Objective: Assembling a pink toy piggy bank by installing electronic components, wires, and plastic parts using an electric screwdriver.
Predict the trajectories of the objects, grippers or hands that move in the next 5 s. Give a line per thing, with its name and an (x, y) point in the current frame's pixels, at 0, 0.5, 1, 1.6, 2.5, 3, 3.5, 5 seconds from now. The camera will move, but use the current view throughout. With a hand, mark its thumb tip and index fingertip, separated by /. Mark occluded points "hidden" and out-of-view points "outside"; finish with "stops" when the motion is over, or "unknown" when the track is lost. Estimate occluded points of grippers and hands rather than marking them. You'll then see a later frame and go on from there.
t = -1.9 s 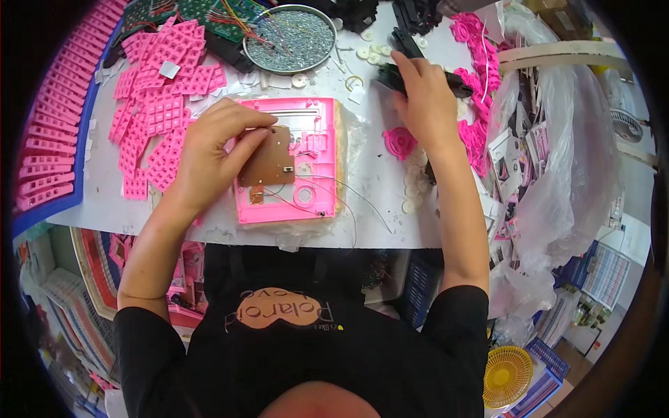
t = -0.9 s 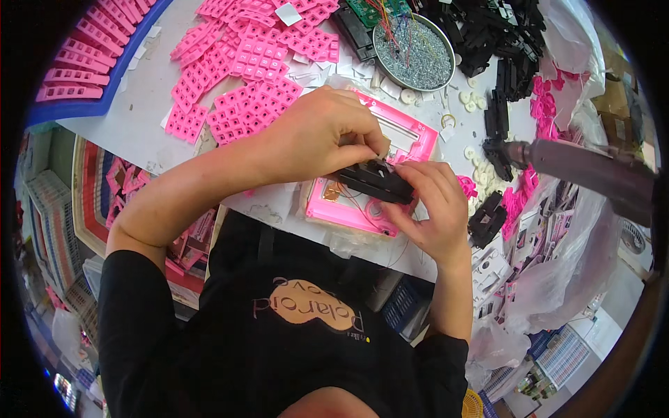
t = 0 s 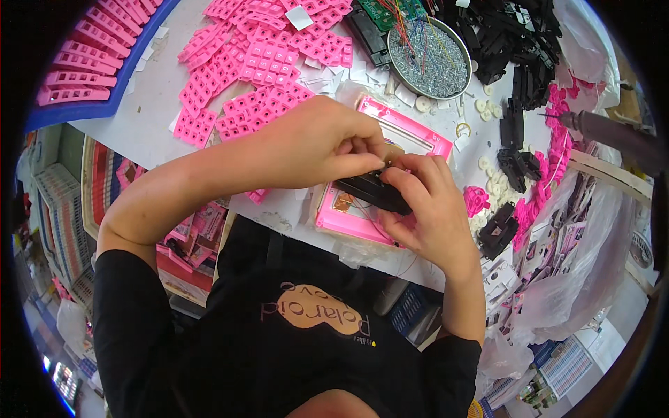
gray electric screwdriver: (619, 135) (619, 135) (619, 135) (619, 135) (535, 244) (519, 265) (520, 256) (624, 136)
left hand: (368, 172)/(371, 163) (368, 167)/(363, 160) (366, 163)/(372, 145) (346, 204)/(374, 173) (347, 207)/(370, 174) (350, 208)/(371, 175) (353, 208)/(373, 177) (384, 166)/(383, 159)
right hand: (388, 212)/(389, 175) (389, 213)/(385, 176) (388, 215)/(386, 174) (544, 206)/(576, 182) (476, 258)/(511, 174) (431, 255)/(459, 189) (411, 234)/(433, 178) (396, 214)/(413, 176)

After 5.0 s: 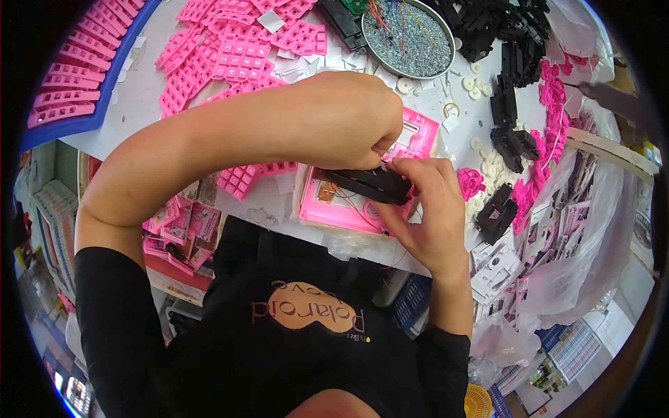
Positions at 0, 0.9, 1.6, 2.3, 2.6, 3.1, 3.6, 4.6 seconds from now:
black plastic roller mechanism: (366, 183) (368, 184) (366, 178) (367, 176) (393, 141) (389, 117) (379, 112) (379, 112)
gray electric screwdriver: (622, 104) (622, 104) (622, 104) (622, 104) (622, 104) (622, 104) (622, 104) (595, 245)
left hand: (366, 152)/(366, 145) (361, 155)/(363, 150) (366, 141)/(374, 140) (344, 119)/(374, 111) (316, 129)/(349, 91) (338, 158)/(356, 111) (396, 54)/(388, 41) (392, 162)/(399, 156)
right hand: (383, 202)/(396, 160) (382, 200)/(395, 159) (383, 200)/(395, 158) (381, 198)/(395, 162) (407, 167)/(427, 139) (414, 135)/(423, 102) (473, 118)/(502, 90) (573, 249)/(604, 180)

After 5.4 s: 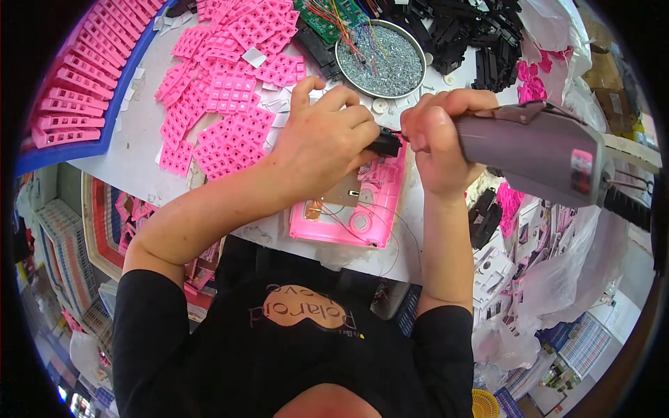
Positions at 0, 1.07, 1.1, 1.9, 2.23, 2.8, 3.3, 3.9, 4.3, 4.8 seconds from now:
pink panel with brown circuit board: (350, 186) (350, 186) (350, 186) (350, 183) (338, 187) (131, 254) hidden hidden hidden hidden
black plastic roller mechanism: (380, 143) (371, 139) (371, 139) (369, 136) (315, 152) (125, 238) hidden hidden hidden hidden
gray electric screwdriver: (517, 146) (561, 84) stops
round pink knob: (450, 190) (450, 190) (450, 190) (450, 190) (450, 190) (450, 190) (407, 202) (374, 187) (364, 192) (364, 192)
left hand: (365, 155)/(371, 134) (345, 144)/(349, 119) (343, 162)/(349, 137) (370, 148)/(378, 114) (293, 172)/(331, 101) (127, 245)/(122, 224) (248, 269)/(246, 254) (334, 239)/(355, 201) unknown
right hand: (427, 107)/(445, 101) (428, 133)/(446, 114) (415, 140)/(431, 118) (522, 172)/(539, 160) (548, 213)/(560, 205) (479, 205)/(485, 196) (429, 201)/(438, 203) (377, 185)/(386, 179) (408, 198)/(412, 184) (397, 210)/(400, 200)

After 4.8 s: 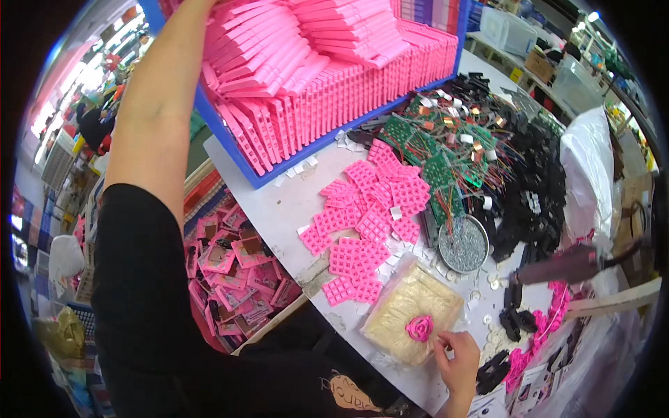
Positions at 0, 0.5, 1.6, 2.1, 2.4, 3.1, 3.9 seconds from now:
pink panel with keypad grid: hidden (442, 261) (407, 284) (409, 312) (417, 307) (434, 312) (416, 310)
printed Hello Kitty faceplate card: hidden hidden (497, 341) (423, 367) (421, 303) (403, 299) (395, 313)
left hand: outside (375, 318)/(399, 317) (391, 263)/(404, 258) (403, 253)/(421, 275) (405, 299)/(420, 274) (392, 322)/(403, 244) (383, 331)/(396, 263)
right hand: (438, 344)/(442, 338) (420, 344)/(453, 304) (518, 364)/(515, 358) (440, 363)/(437, 350) (444, 303)/(475, 275) (447, 327)/(445, 307) (407, 323)/(427, 298)

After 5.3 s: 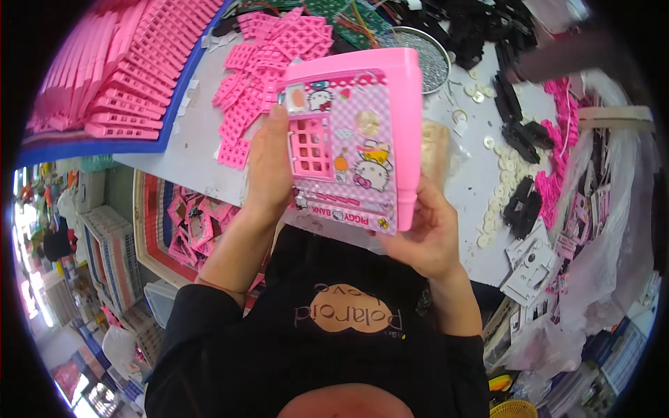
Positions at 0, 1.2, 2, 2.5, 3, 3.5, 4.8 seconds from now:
pink panel with keypad grid: (352, 141) (359, 156) (395, 143) (401, 176) (397, 166) stops
printed Hello Kitty faceplate card: (341, 153) (345, 162) (384, 157) (395, 173) (397, 152) stops
small white plastic disc: hidden hidden hidden (489, 142) (489, 142) hidden (406, 183)
left hand: (271, 104)/(312, 108) (286, 100)/(318, 111) (320, 144)/(338, 140) (339, 167)/(369, 161) (371, 207)/(395, 192) (381, 202)/(395, 187) (387, 224)/(390, 198)
right hand: (377, 241)/(384, 177) (365, 233)/(373, 189) (406, 225)/(412, 186) (446, 190)/(436, 164) (428, 192)/(430, 160) (486, 148)/(483, 137) (420, 181)/(426, 172)

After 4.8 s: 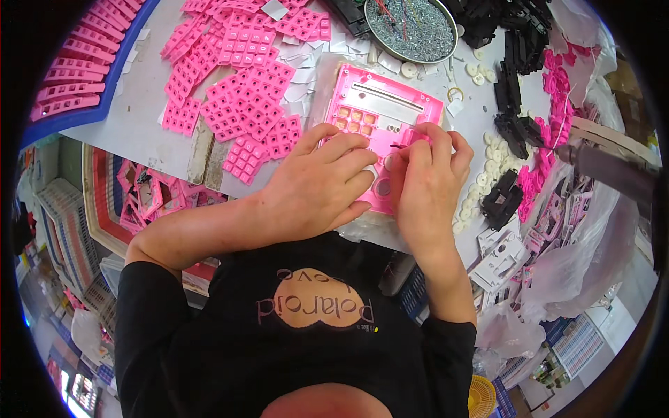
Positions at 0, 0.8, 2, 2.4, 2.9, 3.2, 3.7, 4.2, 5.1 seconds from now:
gray electric screwdriver: (617, 172) (617, 172) (611, 156) (598, 149) (591, 169) (564, 251) (543, 287) (552, 260) (552, 194)
left hand: (360, 205)/(368, 177) (353, 206)/(367, 178) (436, 38)/(425, 31) (441, 31)/(422, 23) (434, 25)/(421, 19) (384, 204)/(379, 194) (376, 207)/(391, 193) (365, 192)/(386, 169) (365, 200)/(382, 179)
right hand: (402, 159)/(411, 151) (400, 163)/(408, 155) (608, 138)/(602, 104) (576, 131)/(573, 84) (553, 147)/(557, 92) (533, 269)/(564, 196) (475, 295)/(515, 252) (514, 261)/(531, 219) (512, 192)/(525, 134)

